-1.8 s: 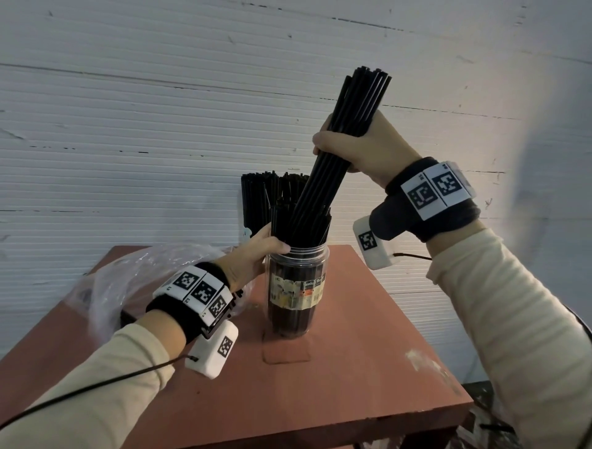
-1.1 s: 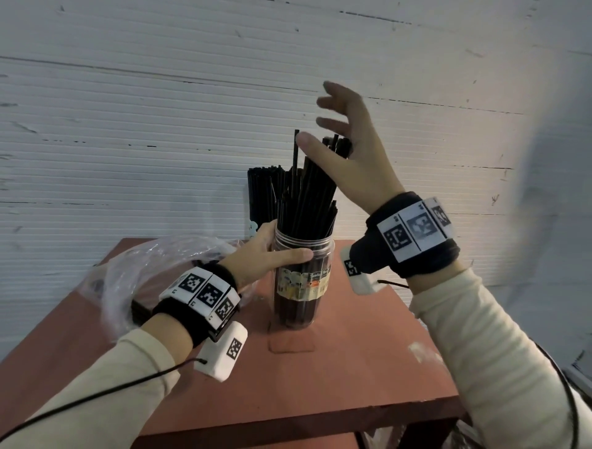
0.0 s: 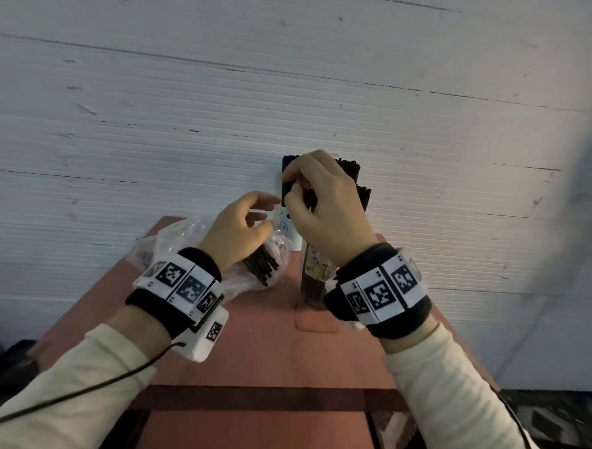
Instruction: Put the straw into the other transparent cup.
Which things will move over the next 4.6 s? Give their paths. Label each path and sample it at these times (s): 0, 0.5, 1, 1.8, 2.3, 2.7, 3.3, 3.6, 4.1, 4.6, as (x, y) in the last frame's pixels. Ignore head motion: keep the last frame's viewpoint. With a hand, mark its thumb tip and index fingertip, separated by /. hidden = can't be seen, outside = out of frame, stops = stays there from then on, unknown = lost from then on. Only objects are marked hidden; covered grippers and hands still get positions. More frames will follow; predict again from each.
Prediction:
bundle of black straws: (259, 262) (240, 251) (236, 254) (221, 266) (213, 277) (194, 283) (198, 283) (206, 277) (226, 262) (270, 266)
clear plastic bag: (208, 248) (209, 263) (207, 259) (209, 262) (212, 257) (211, 255) (209, 256) (210, 256) (216, 263) (198, 256)
left hand: (275, 222)/(283, 203) (178, 266)/(206, 238) (189, 256)/(208, 232) (180, 256)/(203, 227) (188, 258)/(207, 228) (179, 264)/(205, 230) (172, 271)/(192, 239) (169, 266)/(190, 230) (179, 257)/(194, 225) (269, 278)/(269, 270)
right hand: (295, 186)/(286, 182) (228, 273)/(239, 262) (240, 268)/(244, 256) (235, 279)/(227, 255) (208, 291)/(207, 277) (177, 296)/(179, 288) (181, 296)/(176, 280) (209, 297)/(195, 291) (229, 280)/(210, 272) (273, 289)/(241, 272)

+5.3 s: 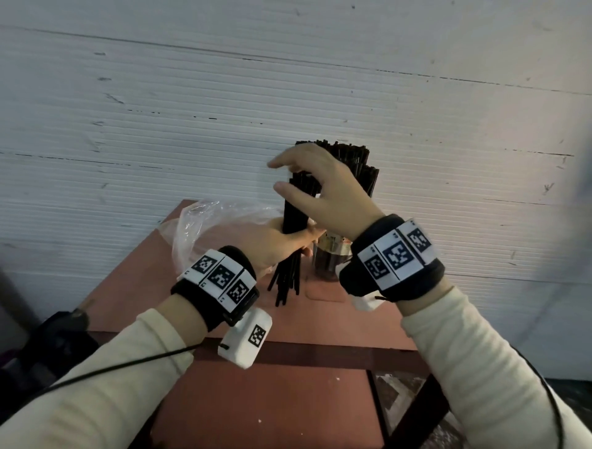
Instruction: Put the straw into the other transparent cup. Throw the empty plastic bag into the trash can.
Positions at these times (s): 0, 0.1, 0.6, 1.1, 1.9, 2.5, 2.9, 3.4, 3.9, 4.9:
bundle of black straws: (293, 236) (292, 238) (295, 236) (334, 217) (392, 126) (382, 137) (365, 163) (358, 168) (351, 192) hidden
transparent cup with label: (333, 248) (333, 248) (333, 248) (333, 248) (342, 240) stops
left hand: (325, 227)/(316, 242) (324, 232)/(318, 244) (323, 244)/(302, 267) (365, 253)/(355, 247) (369, 212)/(359, 186) (363, 199)/(351, 178) (360, 213)/(337, 181) (362, 209)/(332, 182) (361, 207)/(340, 183) (352, 209)/(348, 186)
right hand: (279, 181)/(270, 168) (279, 185)/(272, 183) (281, 195)/(283, 175) (313, 207)/(329, 213) (380, 108)/(383, 116) (363, 124)/(370, 136) (342, 155)/(349, 165) (356, 112)/(355, 88) (350, 152)/(351, 124) (349, 180)/(349, 158)

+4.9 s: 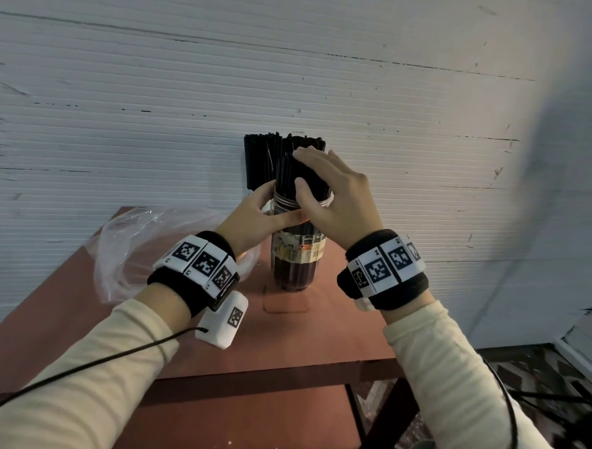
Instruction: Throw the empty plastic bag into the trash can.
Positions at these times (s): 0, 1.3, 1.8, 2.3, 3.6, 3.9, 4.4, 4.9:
transparent cup with label: (298, 243) (348, 193) (340, 194) (338, 185) stops
clear plastic bag: (153, 246) (153, 246) (153, 246) (153, 246) (224, 173) (242, 188) (252, 192) (252, 170)
left hand: (307, 210)/(301, 184) (284, 177)/(241, 156) (279, 183)/(252, 168) (239, 157)/(231, 141) (228, 195)/(241, 171) (200, 190)/(209, 176) (207, 186)/(187, 150) (260, 194)/(255, 128)
right hand: (300, 178)/(298, 152) (341, 167)/(366, 156) (333, 168)/(361, 162) (288, 191)/(287, 198) (213, 174)/(213, 132) (252, 182)/(254, 142) (282, 181)/(275, 150) (239, 175)/(247, 132)

